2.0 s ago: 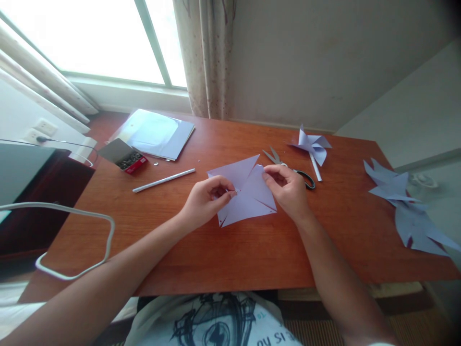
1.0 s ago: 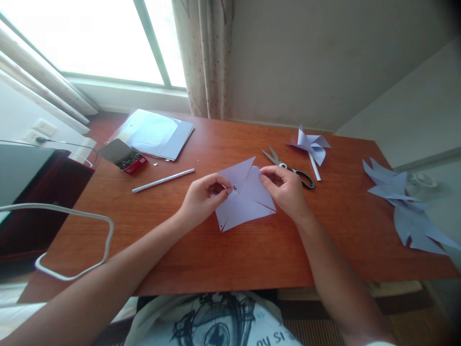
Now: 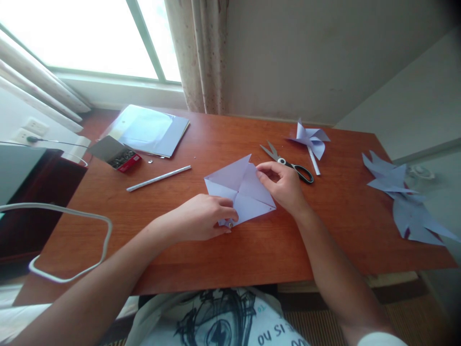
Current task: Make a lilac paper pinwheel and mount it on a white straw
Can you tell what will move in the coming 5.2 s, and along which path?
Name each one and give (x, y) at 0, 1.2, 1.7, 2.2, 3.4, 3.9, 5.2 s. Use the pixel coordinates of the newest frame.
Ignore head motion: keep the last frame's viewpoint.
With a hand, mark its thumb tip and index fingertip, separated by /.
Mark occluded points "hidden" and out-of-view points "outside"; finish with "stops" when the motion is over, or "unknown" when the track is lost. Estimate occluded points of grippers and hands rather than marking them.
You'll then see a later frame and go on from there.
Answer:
small metal thumbtack: (230, 224) hidden hidden hidden hidden (236, 194) (230, 189)
left hand: (228, 229)/(233, 225) (231, 222)/(230, 225) (234, 215)/(236, 217) (234, 212)/(236, 215) (233, 206)/(234, 207) (232, 197)/(237, 197) (229, 190)/(231, 188)

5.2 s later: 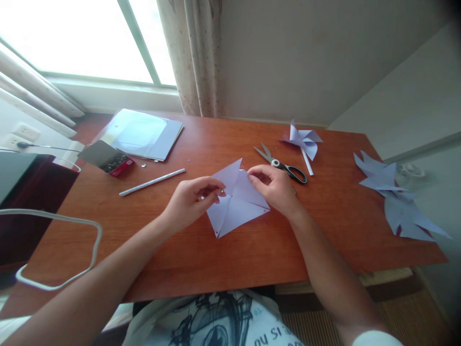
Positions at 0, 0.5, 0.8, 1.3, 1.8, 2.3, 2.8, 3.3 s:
small metal thumbtack: (223, 191) (216, 208) (217, 207) (219, 205) (221, 203) (218, 185) (215, 185) (204, 174)
left hand: (222, 193)/(225, 191) (216, 191)/(219, 192) (213, 213)/(219, 207) (219, 211)/(216, 216) (223, 206)/(225, 209) (220, 193)/(217, 187) (218, 190)/(211, 185) (206, 177)/(206, 174)

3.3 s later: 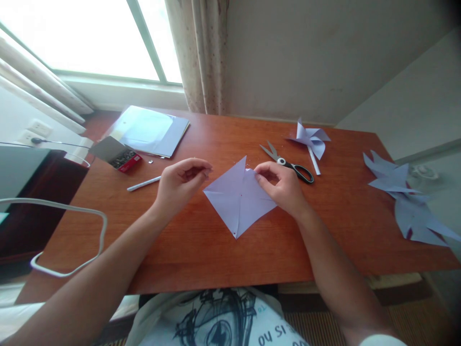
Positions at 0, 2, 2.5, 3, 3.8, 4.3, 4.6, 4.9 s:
lilac paper square with diagonal cuts: (241, 195) (239, 202) (242, 199) (243, 199) (243, 198) (244, 199) (246, 190) (247, 187)
left hand: (212, 174)/(212, 170) (234, 205)/(235, 192) (236, 204)/(237, 198) (241, 207)/(242, 194) (235, 202)/(240, 194) (222, 179)/(234, 184) (193, 159)/(235, 182) (194, 158)/(237, 179)
right hand: (256, 176)/(254, 176) (252, 176)/(253, 173) (255, 174)/(256, 170) (256, 173)/(257, 170) (257, 173)/(258, 169) (257, 173)/(257, 170) (260, 169)/(262, 167) (263, 166)/(265, 164)

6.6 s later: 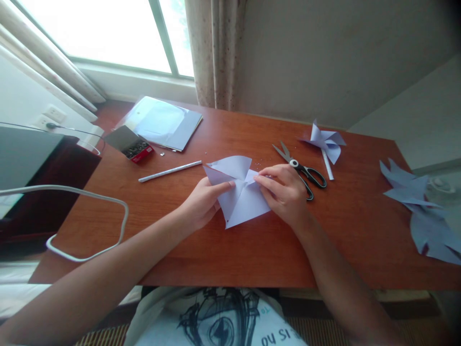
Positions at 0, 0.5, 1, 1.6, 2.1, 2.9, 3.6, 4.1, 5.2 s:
lilac paper square with diagonal cuts: (242, 186) (242, 187) (244, 188) (244, 186) (243, 184) (241, 185) (248, 208) stops
left hand: (239, 184)/(241, 177) (239, 182)/(240, 175) (244, 186)/(242, 177) (244, 186)/(244, 175) (247, 191)/(239, 182) (244, 189)/(238, 185) (249, 209)/(249, 201) (247, 204)/(248, 190) (248, 203)/(247, 190)
right hand: (261, 182)/(253, 180) (262, 181)/(252, 181) (258, 188)/(248, 185) (253, 186)/(248, 187) (251, 187)/(248, 188) (250, 192)/(247, 188) (265, 181)/(257, 172) (265, 188)/(254, 192) (264, 186)/(255, 183)

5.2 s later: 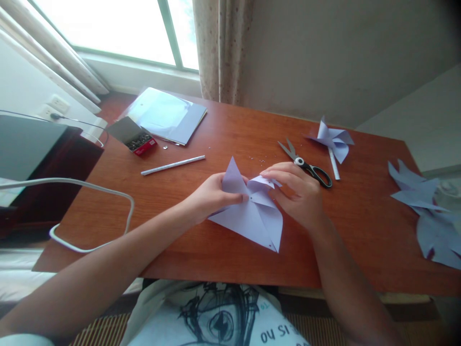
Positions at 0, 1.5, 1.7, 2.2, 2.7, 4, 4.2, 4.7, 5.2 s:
lilac paper square with diagonal cuts: (250, 202) (248, 193) (249, 191) (247, 192) (251, 208) (247, 188) (246, 188) (252, 185) (256, 185)
left hand: (252, 200)/(250, 186) (252, 193)/(246, 182) (253, 192)/(248, 181) (252, 193)/(245, 181) (249, 209)/(251, 198) (247, 186)/(238, 177) (246, 188)/(240, 181) (250, 184)/(245, 175) (226, 157)/(237, 169)
right hand: (269, 183)/(260, 180) (257, 187)/(252, 187) (257, 186)/(252, 188) (256, 187)/(251, 187) (272, 179)/(266, 176) (249, 193)/(253, 179) (245, 189)/(249, 181) (256, 182)/(256, 176) (262, 183)/(258, 173)

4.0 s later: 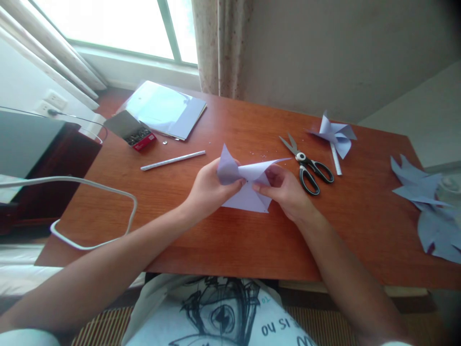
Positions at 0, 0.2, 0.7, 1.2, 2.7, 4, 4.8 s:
lilac paper square with diagonal cuts: (248, 183) (247, 183) (252, 179) (257, 180) (260, 179) (267, 171) (257, 180)
left hand: (247, 181)/(239, 172) (247, 183)/(241, 176) (250, 178)/(246, 170) (226, 150)/(237, 163) (242, 181)/(252, 175) (243, 178)/(247, 179) (251, 186)/(250, 189)
right hand: (250, 187)/(253, 174) (246, 184)/(249, 176) (257, 176)/(257, 171) (263, 178)/(259, 168) (263, 176)/(261, 168) (271, 171)/(270, 162) (256, 182)/(258, 177)

